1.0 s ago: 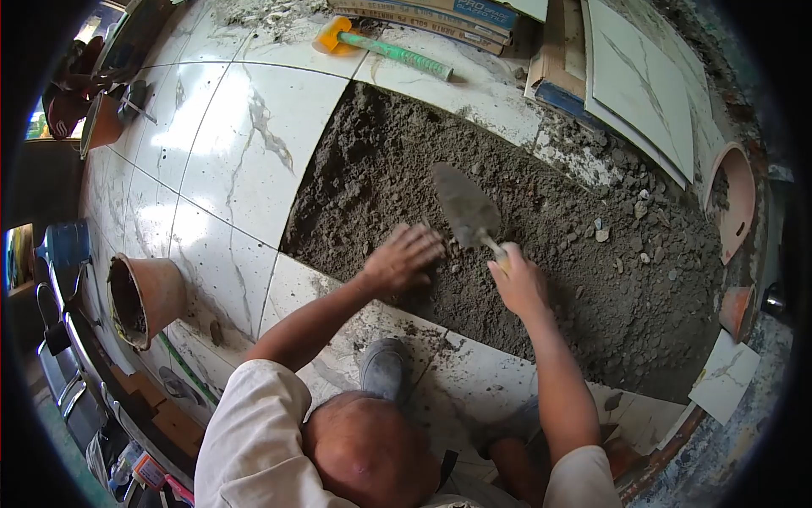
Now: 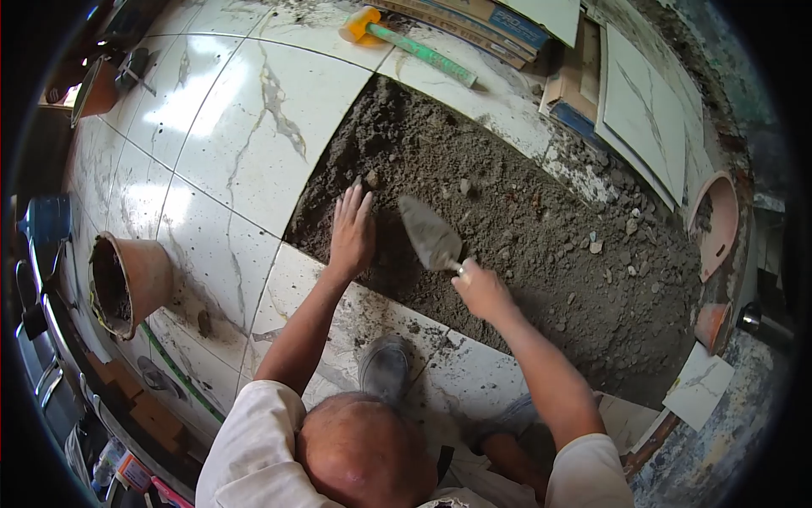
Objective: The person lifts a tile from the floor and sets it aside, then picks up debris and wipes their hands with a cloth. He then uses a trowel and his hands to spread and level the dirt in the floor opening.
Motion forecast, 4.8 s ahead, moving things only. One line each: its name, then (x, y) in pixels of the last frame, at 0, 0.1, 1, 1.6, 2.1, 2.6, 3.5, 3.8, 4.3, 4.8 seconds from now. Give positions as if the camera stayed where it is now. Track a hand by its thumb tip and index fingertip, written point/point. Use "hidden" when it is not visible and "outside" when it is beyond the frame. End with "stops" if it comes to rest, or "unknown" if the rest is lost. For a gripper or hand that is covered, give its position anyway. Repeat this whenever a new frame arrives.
metal trowel with wooden handle: (436, 243) (439, 232) (529, 223) (520, 208) (470, 257) (541, 249) (425, 191) (400, 165) (413, 145) (360, 119)
left hand: (371, 219)/(367, 191) (380, 205)/(375, 177) (414, 259)/(413, 213) unknown
right hand: (459, 276)/(472, 268) (458, 271)/(471, 266) (534, 250)/(546, 241) (518, 248)/(521, 253) (493, 292)/(499, 289) (534, 278)/(541, 282) (444, 222)/(456, 219) (417, 188)/(431, 188) (417, 203)/(434, 174) (368, 166)/(380, 134)

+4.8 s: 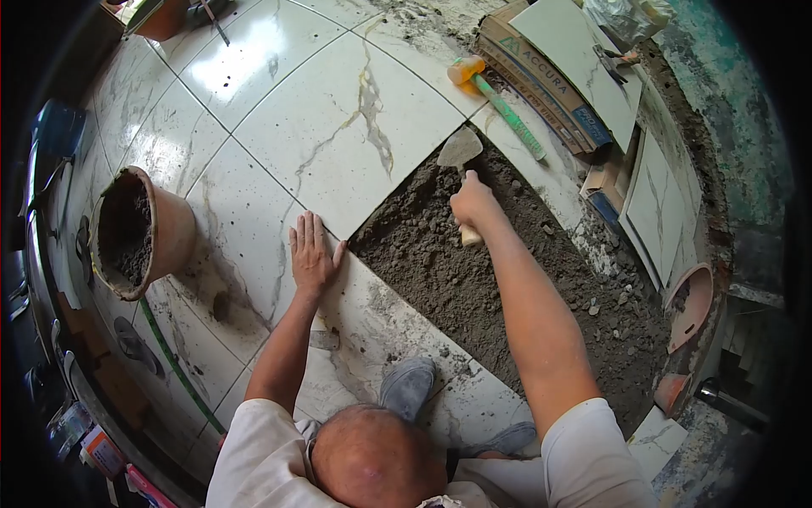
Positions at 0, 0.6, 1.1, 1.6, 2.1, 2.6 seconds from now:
metal trowel with wooden handle: (462, 163) (367, 278) (379, 240) (393, 209) (374, 229) (423, 182)
right hand: (460, 206)/(472, 180) (380, 328)/(391, 301) (357, 285)/(376, 276) (371, 249)/(391, 241) (356, 273)/(374, 261) (404, 220)/(420, 212)

